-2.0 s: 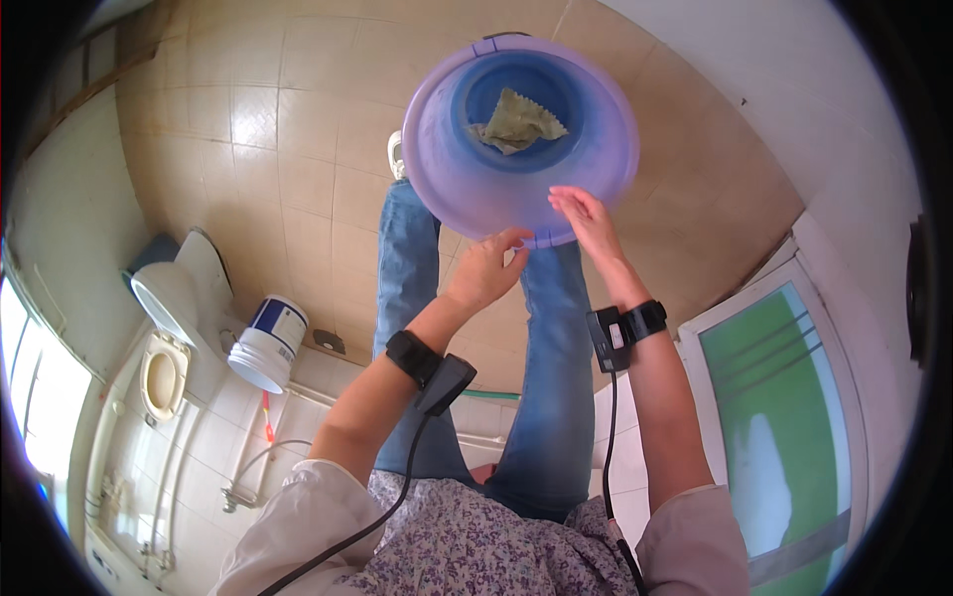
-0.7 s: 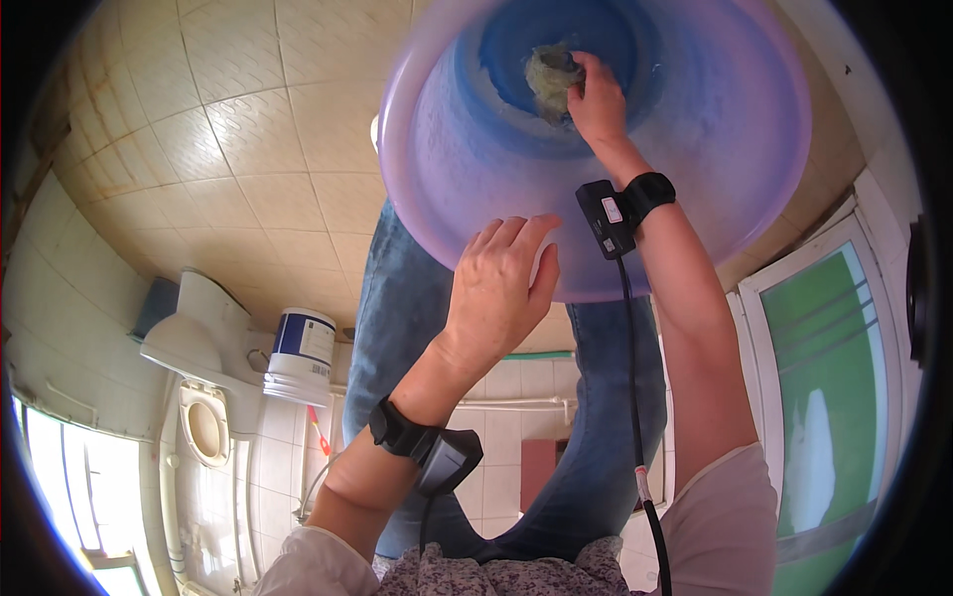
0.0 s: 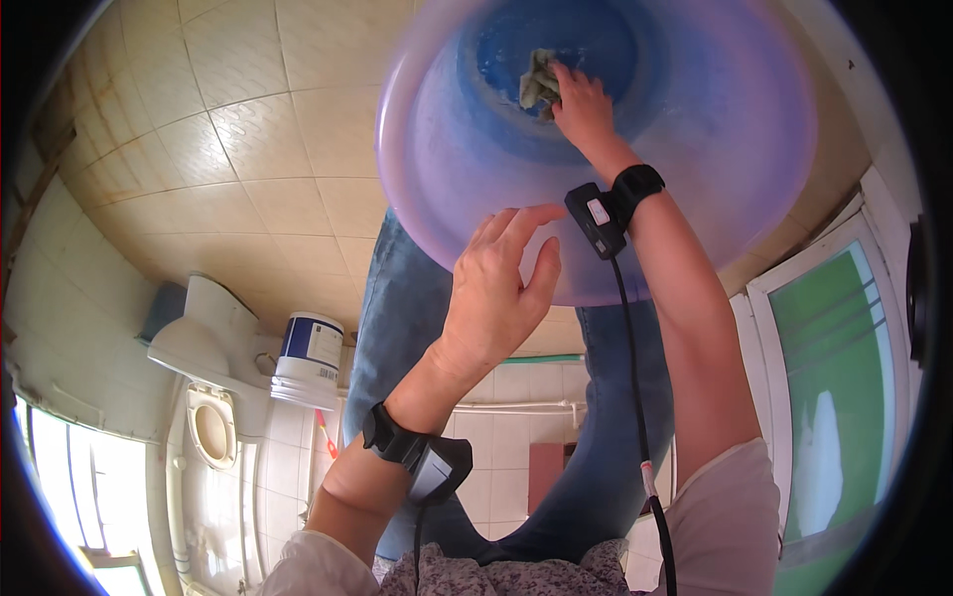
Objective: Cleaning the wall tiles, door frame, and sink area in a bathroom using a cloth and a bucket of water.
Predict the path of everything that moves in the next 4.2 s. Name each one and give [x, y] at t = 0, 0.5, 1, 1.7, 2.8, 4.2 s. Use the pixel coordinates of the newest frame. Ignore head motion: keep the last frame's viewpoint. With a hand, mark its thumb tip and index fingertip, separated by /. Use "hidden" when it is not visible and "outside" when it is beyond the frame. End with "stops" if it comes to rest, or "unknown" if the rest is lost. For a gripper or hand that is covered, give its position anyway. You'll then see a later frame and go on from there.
green cleaning cloth: [539, 83] [550, 76] [553, 166] [581, 238] [533, 210] [500, 195]
left hand: [542, 238]/[553, 207] [539, 235]/[550, 206] [533, 201]/[537, 171] [553, 163]/[600, 180] [527, 156]/[528, 139] [523, 151]/[513, 125]
right hand: [557, 94]/[553, 58] [562, 97]/[573, 77] [568, 192]/[568, 162] [565, 237]/[589, 211] [530, 271]/[539, 226] [540, 268]/[545, 237]

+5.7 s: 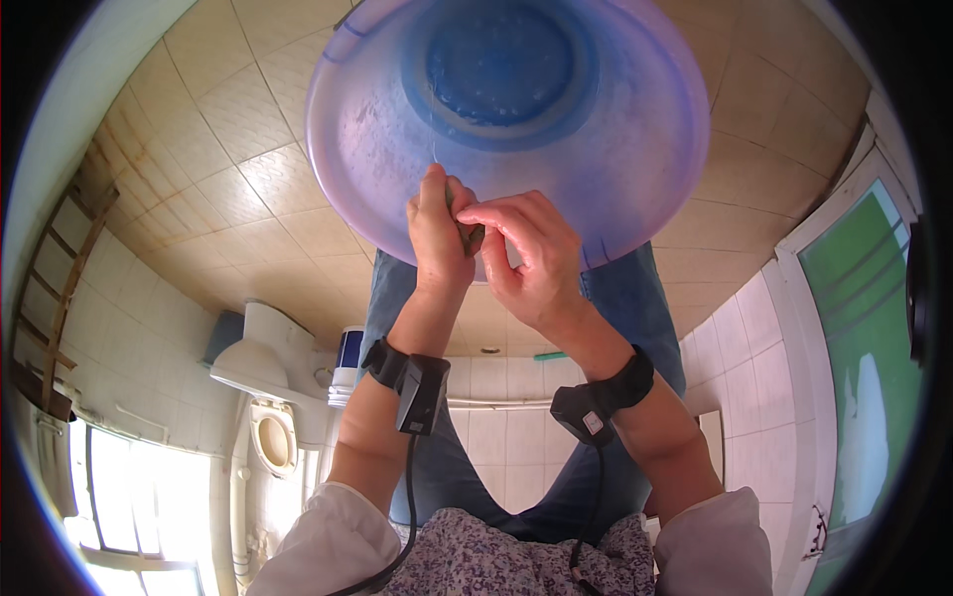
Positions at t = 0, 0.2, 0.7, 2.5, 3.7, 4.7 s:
green cleaning cloth: [465, 226] [465, 221] [454, 308] outside [794, 539] [752, 514]
left hand: [432, 161]/[444, 210] [430, 159]/[445, 203] [434, 242]/[462, 301] outside [796, 546]/[797, 548] [814, 547]/[809, 553]
right hand: [492, 223]/[477, 212] [501, 211]/[484, 203] [637, 353]/[616, 355] [693, 578]/[704, 580] [791, 532]/[798, 520] [749, 517]/[748, 515]

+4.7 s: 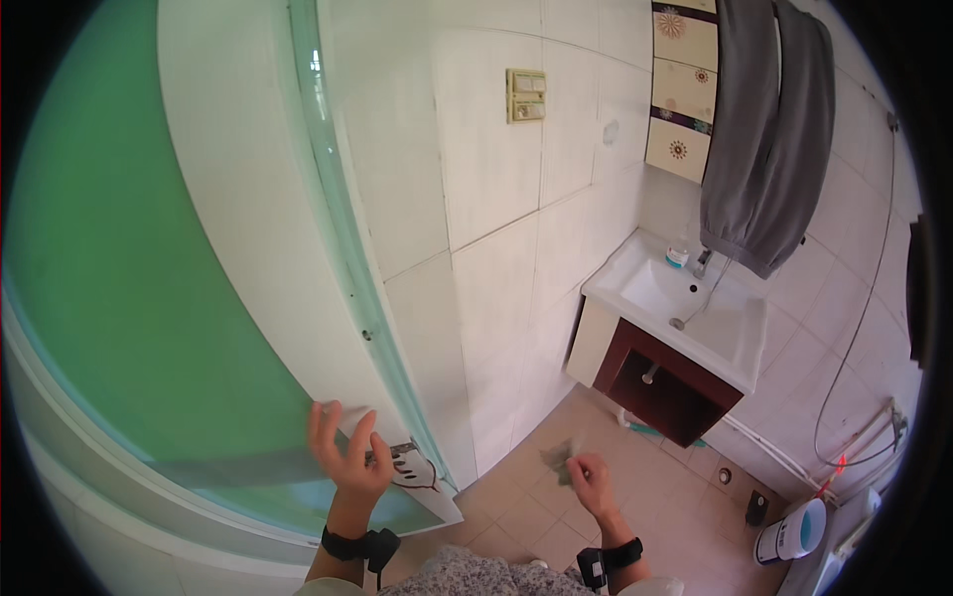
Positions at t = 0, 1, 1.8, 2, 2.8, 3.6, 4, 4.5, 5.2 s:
green cleaning cloth: [561, 462] [602, 469] [633, 490] [635, 494] [586, 485] [633, 471] [621, 436] [676, 377] [632, 357]
white-framed door with green glass: [179, 372] [222, 422] [252, 448] [260, 453] [389, 491] stops
left hand: [364, 432]/[365, 410] [377, 407]/[356, 382] [375, 449]/[376, 438] [373, 446]/[375, 434] [507, 478]/[515, 458] [628, 464]/[626, 475] [622, 415]/[621, 419] [688, 376]/[685, 374] [653, 352]/[643, 349]
right hand: [567, 462]/[570, 466] [628, 455]/[617, 452] [664, 467]/[650, 465] [664, 472]/[650, 470] [594, 478]/[589, 479] [687, 437]/[681, 431] [773, 360]/[774, 356] [744, 359]/[762, 355] [746, 359]/[762, 356]

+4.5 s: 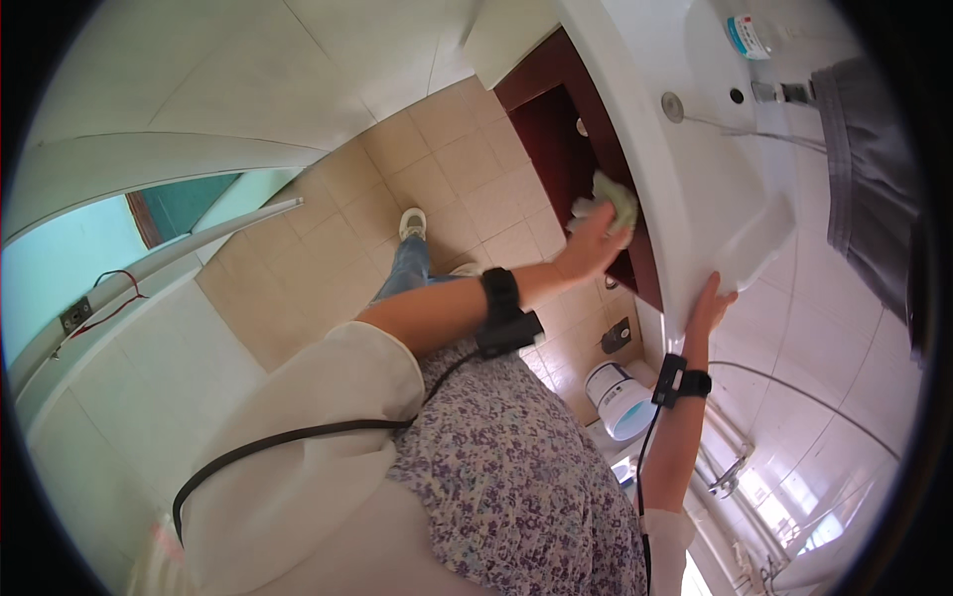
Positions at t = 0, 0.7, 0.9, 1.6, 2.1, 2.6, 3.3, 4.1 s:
green cleaning cloth: [608, 206] [565, 108] [589, 164] [602, 166] [557, 70] [624, 229] [629, 252] [643, 265]
left hand: [625, 226]/[625, 214] [604, 129]/[593, 109] [624, 200]/[620, 178] [626, 204]/[629, 179] [603, 97]/[595, 65] [639, 280]/[652, 243] [652, 295]/[650, 267] [659, 310]/[667, 291]
right hand: [713, 269]/[732, 286] [714, 275]/[731, 288] [715, 273]/[731, 288] [714, 273]/[730, 287] [716, 275]/[731, 289] [715, 275]/[730, 288] [726, 286]/[730, 281] [753, 251]/[743, 240]

